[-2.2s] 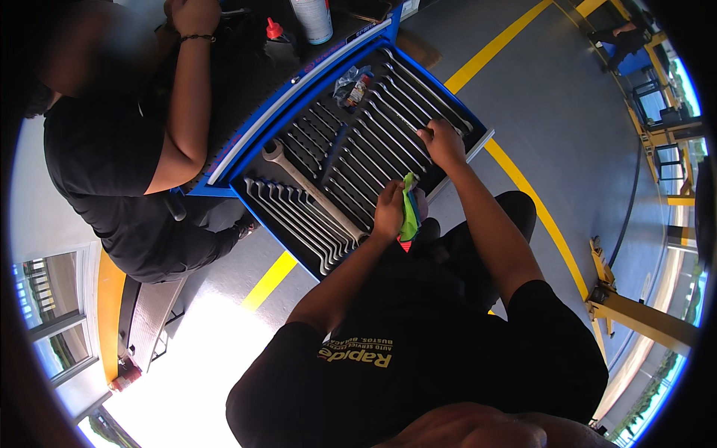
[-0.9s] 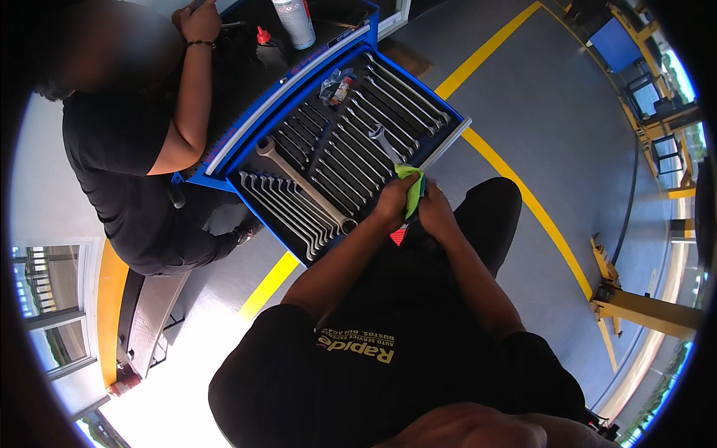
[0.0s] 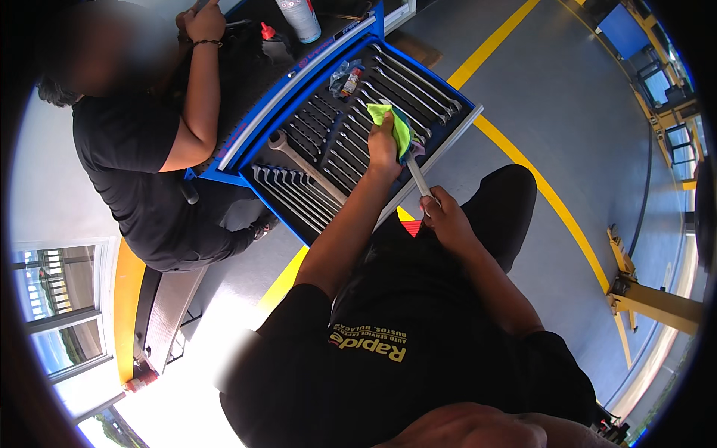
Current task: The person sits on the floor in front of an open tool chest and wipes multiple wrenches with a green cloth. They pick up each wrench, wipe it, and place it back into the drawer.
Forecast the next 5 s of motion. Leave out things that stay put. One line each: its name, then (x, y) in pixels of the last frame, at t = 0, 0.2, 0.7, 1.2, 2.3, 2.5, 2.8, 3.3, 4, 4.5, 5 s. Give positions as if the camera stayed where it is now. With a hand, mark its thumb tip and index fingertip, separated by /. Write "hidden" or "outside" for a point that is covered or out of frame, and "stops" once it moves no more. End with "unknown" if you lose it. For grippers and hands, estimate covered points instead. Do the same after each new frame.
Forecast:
green cloth: (395, 129) (423, 159) (430, 162) (434, 167) (402, 137) (426, 158) (430, 178) (449, 205) (452, 215) (408, 164) (411, 183)
silver combination wrench: (408, 157) (413, 146) (424, 148) (425, 140) (462, 148) (474, 144) (469, 147) (478, 156) (484, 164) (468, 163) (464, 158)
left hand: (392, 116)/(404, 121) (418, 141)/(425, 146) (426, 141)/(432, 145) (431, 149)/(434, 152) (404, 126)/(402, 134) (430, 151)/(422, 153) (437, 170)/(429, 163) (457, 198)/(453, 188) (456, 205)/(453, 197) (409, 153)/(414, 153) (420, 172)/(418, 167)
right hand: (425, 197)/(425, 203) (429, 186)/(427, 190) (434, 191)/(433, 197) (439, 192)/(434, 196) (481, 139)/(465, 143) (486, 126)/(470, 131) (480, 127)/(467, 134) (481, 132)/(469, 136) (485, 146)/(473, 146) (473, 157)/(461, 154) (466, 151)/(455, 151)

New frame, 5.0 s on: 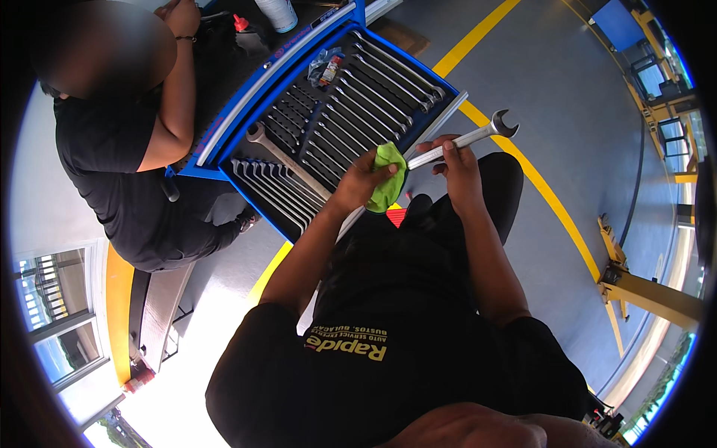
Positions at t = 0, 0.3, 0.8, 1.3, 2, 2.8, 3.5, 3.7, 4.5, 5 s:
green cloth: (388, 177) (368, 148) (394, 167) (417, 159) (392, 128) (391, 119) (382, 141) (353, 160) (346, 180) (349, 172)
silver combination wrench: (444, 149) (433, 136) (409, 182) (406, 132) (391, 139) (399, 145) (390, 134) (384, 90) (377, 88) (377, 88)
left hand: (396, 165)/(396, 159) (358, 130)/(367, 131) (393, 135)/(409, 139) (406, 132)/(422, 137) (387, 129)/(398, 128) (383, 115)/(395, 116) (374, 140)/(378, 137) (348, 159)/(355, 155) (339, 173)/(351, 171) (342, 167)/(353, 167)
right hand: (445, 141)/(434, 141) (435, 130)/(424, 128) (402, 170)/(399, 173) (428, 178)/(424, 177) (404, 178)/(404, 184) (416, 183)/(415, 190) (415, 159)/(415, 165) (407, 114)/(413, 113) (398, 99)/(406, 95) (409, 96)/(421, 88)

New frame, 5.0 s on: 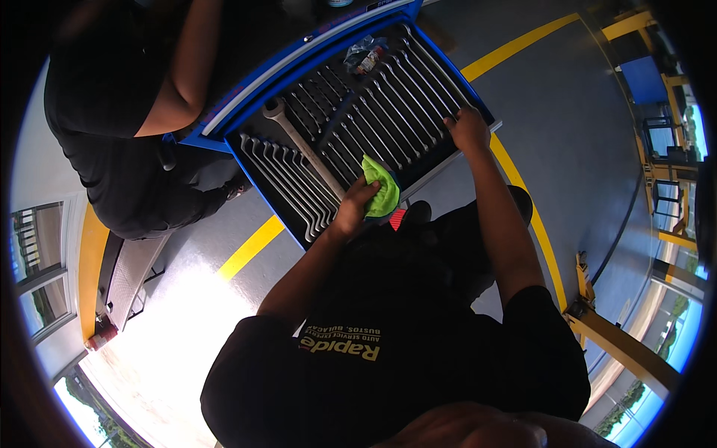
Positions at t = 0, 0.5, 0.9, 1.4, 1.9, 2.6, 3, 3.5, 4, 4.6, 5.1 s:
green cloth: (381, 188) (389, 179) (441, 179) (437, 145) (438, 141) (460, 205) (456, 215) (428, 212) (437, 215) (404, 185) (411, 194)
silver combination wrench: (428, 88) (435, 85) (437, 151) (428, 167) (432, 165) (444, 148) (470, 165) (457, 178) (473, 180) (443, 183) (452, 179)
left hand: (376, 183)/(384, 182) (375, 160)/(400, 173) (435, 166)/(453, 178) (435, 135)/(451, 145) (438, 126)/(451, 138) (456, 182)/(461, 179) (464, 212)/(464, 208) (436, 205)/(429, 200) (443, 208)/(441, 208) (404, 181)/(408, 173) (408, 188)/(412, 180)
right hand: (448, 121)/(460, 115) (457, 113)/(462, 113) (450, 185)/(451, 186) (440, 240)/(442, 241) (443, 240)/(446, 245) (451, 230)/(454, 231) (488, 198)/(477, 200) (487, 175)/(470, 182) (512, 175)/(494, 179) (485, 202)/(468, 198) (487, 201)/(470, 198)

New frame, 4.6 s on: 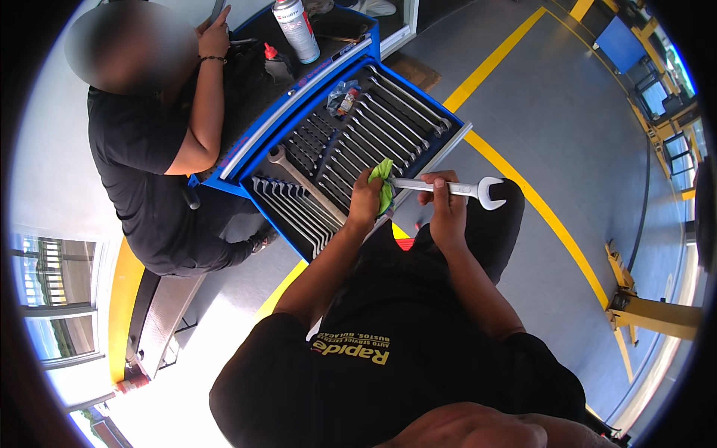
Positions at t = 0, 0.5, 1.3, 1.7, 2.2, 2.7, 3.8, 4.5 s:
green cloth: (383, 186) (389, 191) (385, 178) (430, 229) (426, 220) (405, 194) (365, 167) (367, 239)
silver combination wrench: (432, 187) (439, 182) (432, 186) (454, 163) (463, 167) (423, 197) (403, 177) (408, 114)
left hand: (381, 181)/(386, 175) (385, 185)/(388, 180) (385, 174)/(391, 173) (431, 222)/(436, 217) (429, 210)/(436, 212) (403, 177)/(425, 180) (359, 149)/(366, 156) (366, 219)/(372, 227)
right hand: (445, 174)/(431, 177) (447, 173)/(433, 177) (432, 185)/(424, 178) (451, 158)/(441, 162) (447, 170)/(440, 163) (421, 195)/(415, 199) (431, 206)/(431, 219) (424, 121)/(428, 123)

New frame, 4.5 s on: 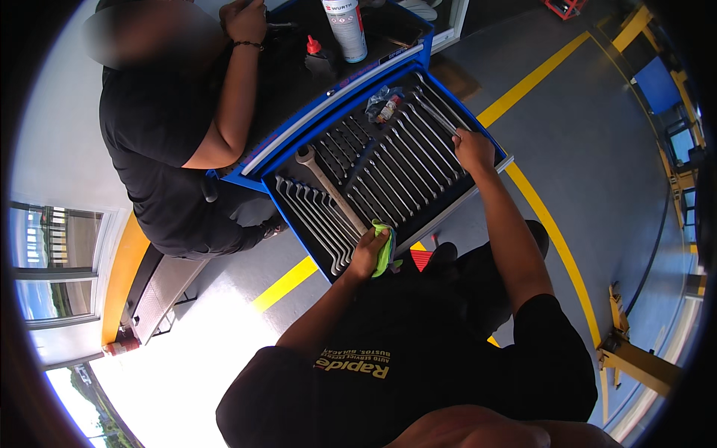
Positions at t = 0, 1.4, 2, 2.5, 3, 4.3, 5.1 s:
green cloth: (383, 249) (418, 235) (478, 149) (398, 167) (360, 192) (350, 177) (488, 249)
large silver combination wrench: (444, 116) (484, 178) (506, 181) (483, 221) (425, 245) (410, 239) (538, 220)
left hand: (385, 228)/(390, 237) (407, 210)/(430, 218) (476, 144)/(480, 138) (396, 135)/(414, 136) (356, 169)/(351, 178) (326, 132)/(360, 117) (501, 241)/(490, 237)
right hand: (458, 135)/(462, 137) (494, 193)/(488, 197) (495, 232)/(486, 227) (500, 261)/(493, 257) (464, 273)/(447, 277) (445, 268)/(423, 273) (540, 180)/(527, 183)

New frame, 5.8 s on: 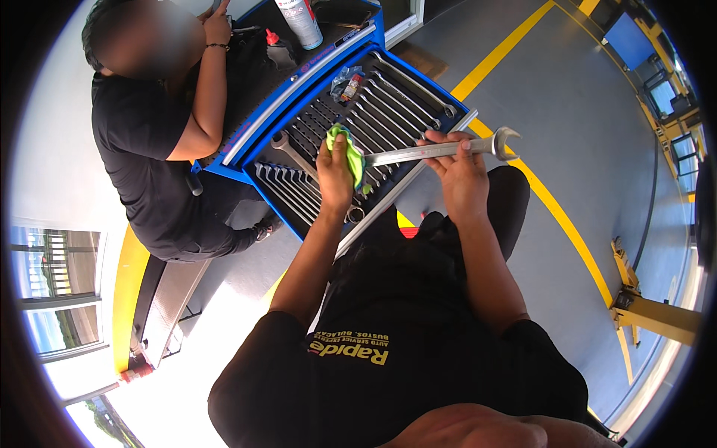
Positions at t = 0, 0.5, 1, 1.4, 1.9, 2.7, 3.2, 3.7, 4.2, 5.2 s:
green cloth: (348, 155) (333, 164) (396, 203) (380, 198) (369, 220) (381, 184) (396, 191) (400, 209) (387, 200) (366, 160)
large silver combination wrench: (423, 151) (379, 174) (384, 150) (389, 105) (395, 74) (412, 70) (416, 74) (419, 69) (422, 62) (422, 62)
largest silver combination wrench: (413, 82) (413, 82) (413, 82) (413, 82) (413, 82) (413, 82) (413, 82) (413, 82) (431, 74) (433, 53)
left hand: (341, 137)/(351, 140) (327, 145)/(336, 151) (395, 181)/(408, 186) (379, 184)/(381, 191) (365, 207)/(364, 207) (376, 172)/(376, 174) (391, 181)/(387, 185) (396, 200)/(392, 201) (384, 191)/(381, 190) (344, 149)/(364, 137)
right hand: (468, 138)/(453, 135) (437, 158)/(424, 156) (427, 141)/(412, 140) (415, 125)/(422, 127) (427, 91)/(428, 82) (436, 82)/(448, 75) (410, 79)/(407, 73) (440, 91)/(439, 91) (450, 109)/(456, 108) (464, 63)/(465, 72)

